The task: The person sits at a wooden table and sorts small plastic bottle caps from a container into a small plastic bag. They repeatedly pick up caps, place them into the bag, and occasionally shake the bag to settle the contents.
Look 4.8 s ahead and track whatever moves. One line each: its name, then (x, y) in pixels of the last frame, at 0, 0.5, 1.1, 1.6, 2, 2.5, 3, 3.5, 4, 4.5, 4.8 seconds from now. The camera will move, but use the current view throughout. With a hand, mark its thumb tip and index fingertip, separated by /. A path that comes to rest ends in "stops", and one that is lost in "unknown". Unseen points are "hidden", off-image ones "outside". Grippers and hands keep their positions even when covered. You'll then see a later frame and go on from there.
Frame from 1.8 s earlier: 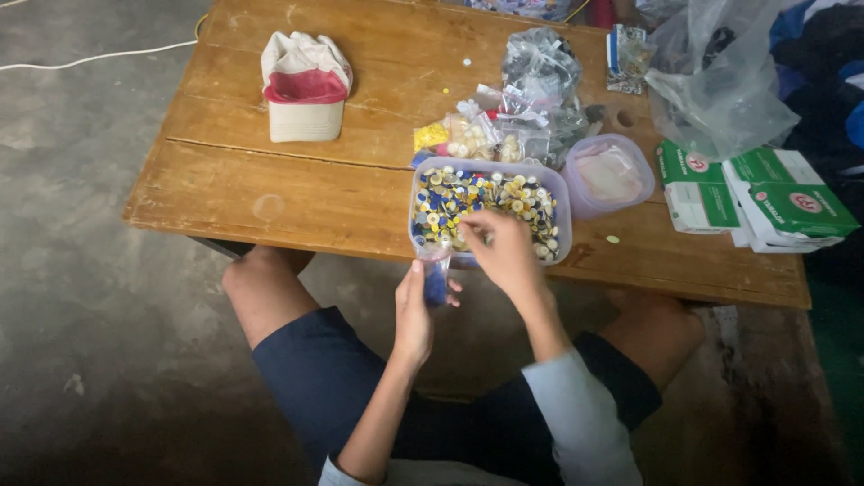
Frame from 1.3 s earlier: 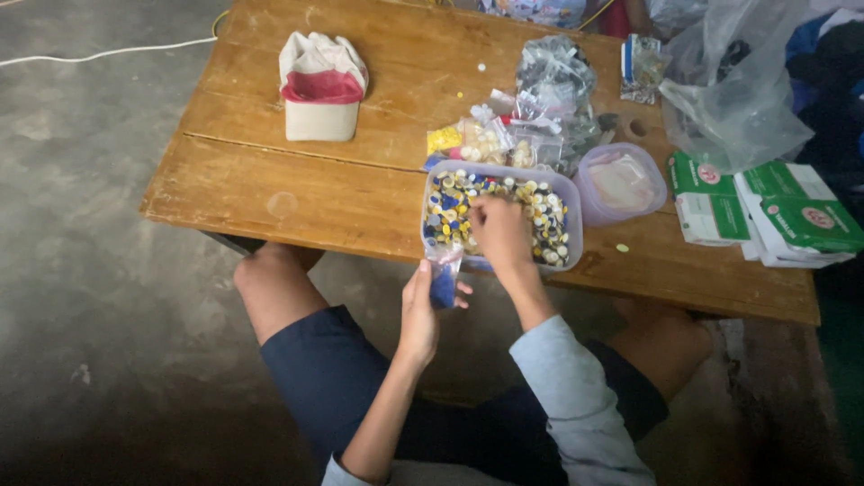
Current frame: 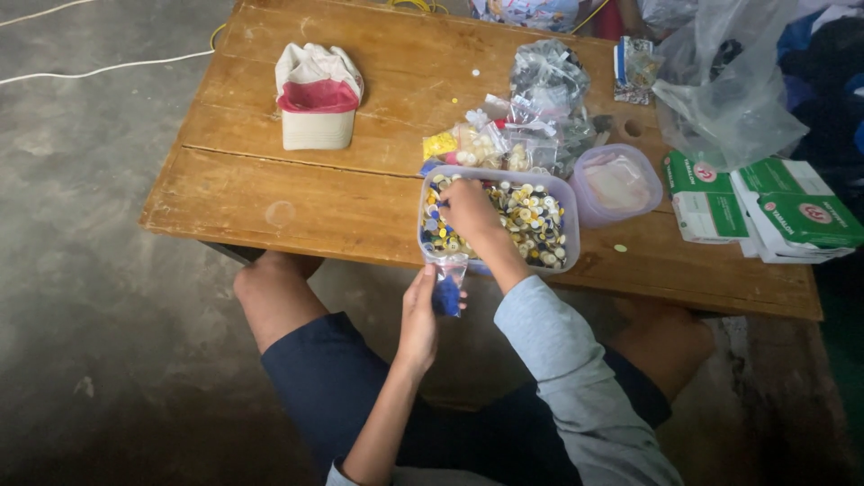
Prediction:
small clear plastic bag of blue caps: (448, 289) (460, 259) (462, 210) (462, 210) (460, 204) (458, 192) (474, 202) (460, 300) (468, 243) (466, 245) (468, 290)
bunch of small blue plastic caps: hidden (459, 188) (486, 190) (485, 185) (498, 190) (508, 187) (507, 178) (526, 272) (545, 177) (533, 195) (507, 283)
left hand: (428, 263)/(452, 269) (475, 246)/(471, 248) (603, 354)/(668, 333) outside/(729, 459) (486, 215)/(461, 188) (469, 196)/(451, 167) (482, 189)/(449, 158) (455, 278)/(474, 264) (458, 212)/(476, 208) (484, 245)/(470, 212) (504, 308)/(482, 269)
right hand: (440, 214)/(435, 205) (457, 195)/(454, 188) (485, 195)/(484, 198) (485, 198)/(487, 187) (501, 195)/(501, 184) (506, 193)/(510, 180) (508, 181)/(512, 169) (527, 279)/(534, 258) (540, 182)/(545, 173) (531, 203)/(533, 192) (509, 294)/(513, 279)

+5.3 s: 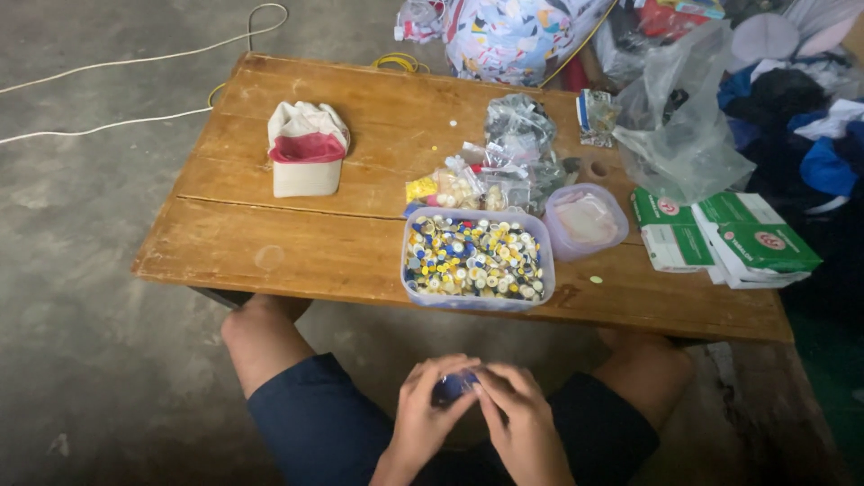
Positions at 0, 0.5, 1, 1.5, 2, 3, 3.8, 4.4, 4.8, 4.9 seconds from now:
small clear plastic bag of blue caps: (454, 385) (444, 371) (415, 303) (376, 238) (389, 236) (398, 246) (397, 248) (396, 247) (391, 245) (387, 242)
left hand: (480, 388)/(473, 362) (470, 367)/(464, 338) (431, 315)/(420, 308) (390, 237)/(374, 231) (390, 237)/(389, 225) (400, 245)/(405, 240) (398, 245)/(405, 241) (400, 245)/(401, 238) (395, 243)/(390, 234) (389, 241)/(386, 232)
right hand: (481, 389)/(472, 368) (461, 372)/(457, 356) (476, 301)/(472, 287) (450, 258)/(454, 247) (453, 259)/(454, 247) (424, 244)/(418, 235) (442, 247)/(441, 239) (456, 243)/(454, 234) (441, 245)/(435, 242) (439, 247)/(433, 245)

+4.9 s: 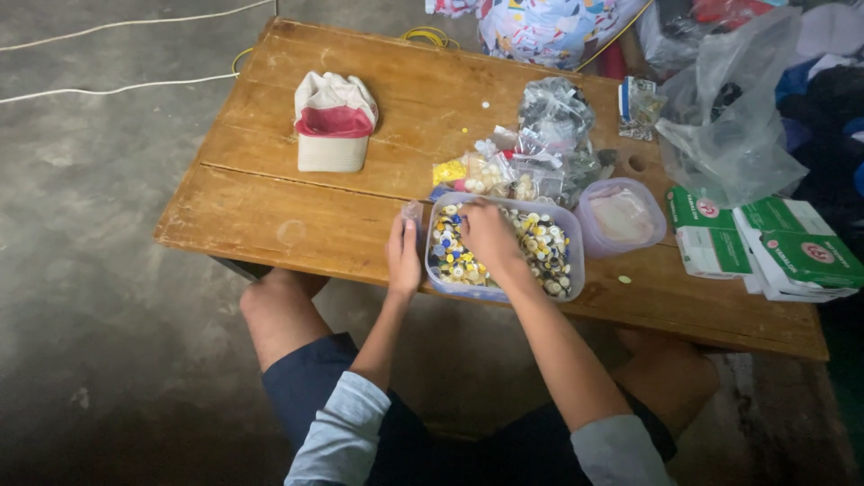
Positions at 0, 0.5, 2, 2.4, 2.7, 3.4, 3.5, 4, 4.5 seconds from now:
small clear plastic bag of blue caps: (410, 217) (407, 220) (472, 220) (467, 235) (469, 238) (465, 229) (465, 228) (467, 233) (469, 235)
bunch of small blue plastic caps: hidden hidden (499, 231) (498, 231) (497, 235) (489, 252) (487, 252) stops
left hand: (414, 215)/(410, 206) (401, 215)/(412, 208) (495, 229)/(486, 196) (490, 240)/(495, 222) (492, 238)/(497, 229) (487, 224)/(486, 221) (487, 226)/(486, 221) (491, 232)/(488, 223) (491, 235)/(489, 227)
right hand: (463, 225)/(457, 224) (455, 230)/(455, 230) (507, 234)/(505, 225) (503, 238)/(500, 229) (502, 238)/(499, 230) (488, 253)/(487, 245) (487, 253)/(485, 246) (481, 264)/(479, 254) (481, 263)/(481, 254)

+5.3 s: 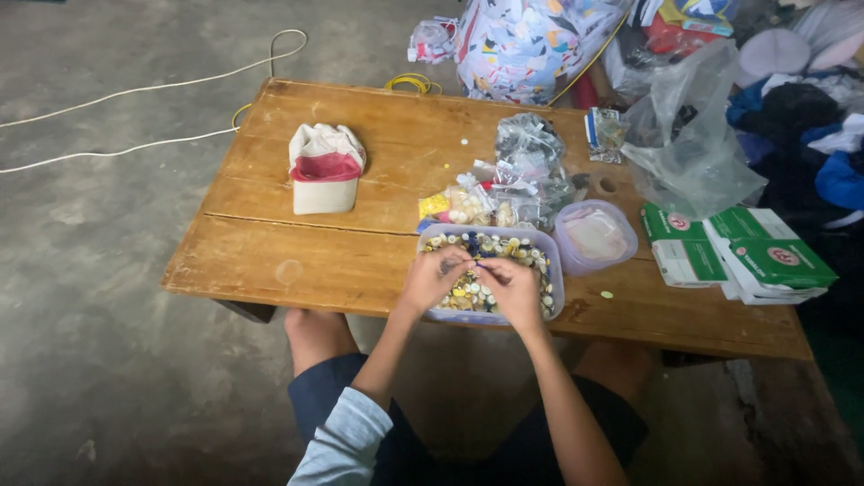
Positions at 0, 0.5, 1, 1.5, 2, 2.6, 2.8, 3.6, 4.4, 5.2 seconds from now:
small clear plastic bag of blue caps: (448, 266) (454, 261) (460, 266) (462, 260) (467, 264) (443, 237) (448, 237) (457, 243) stops
left hand: (474, 265)/(474, 257) (480, 277)/(470, 238) (479, 287)/(482, 247) (471, 277)/(471, 252) (475, 273)/(475, 261) (448, 236)/(452, 222) (455, 236)/(456, 222) (469, 247)/(464, 232) stops
right hand: (475, 269)/(473, 262) (483, 261)/(482, 255) (463, 273)/(462, 268) (471, 265)/(471, 262) (475, 266)/(470, 258) (475, 269)/(485, 251) (477, 271)/(480, 256) (487, 251)/(485, 246) (477, 276)/(478, 266) (476, 268)/(475, 261)

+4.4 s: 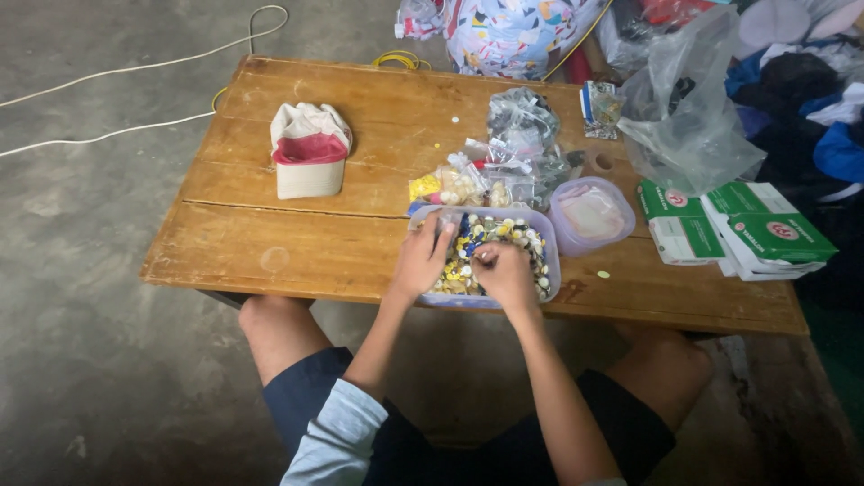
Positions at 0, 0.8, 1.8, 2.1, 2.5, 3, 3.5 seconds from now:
small clear plastic bag of blue caps: (445, 227) (449, 226) (446, 225) (444, 225) (459, 244) (437, 221) (436, 226)
bunch of small blue plastic caps: (473, 252) (470, 252) (479, 244) (477, 246) (483, 236) hidden hidden
left hand: (452, 228)/(451, 215) (456, 229)/(455, 213) (460, 229)/(453, 218) (466, 231)/(449, 206) (475, 255)/(473, 230) (449, 223)/(445, 211) (458, 227)/(437, 204)
right hand: (469, 262)/(470, 252) (468, 253)/(467, 247) (474, 251)/(475, 239) (474, 253)/(475, 245) (489, 235)/(486, 231) (486, 239)/(479, 229) (454, 238)/(456, 224)

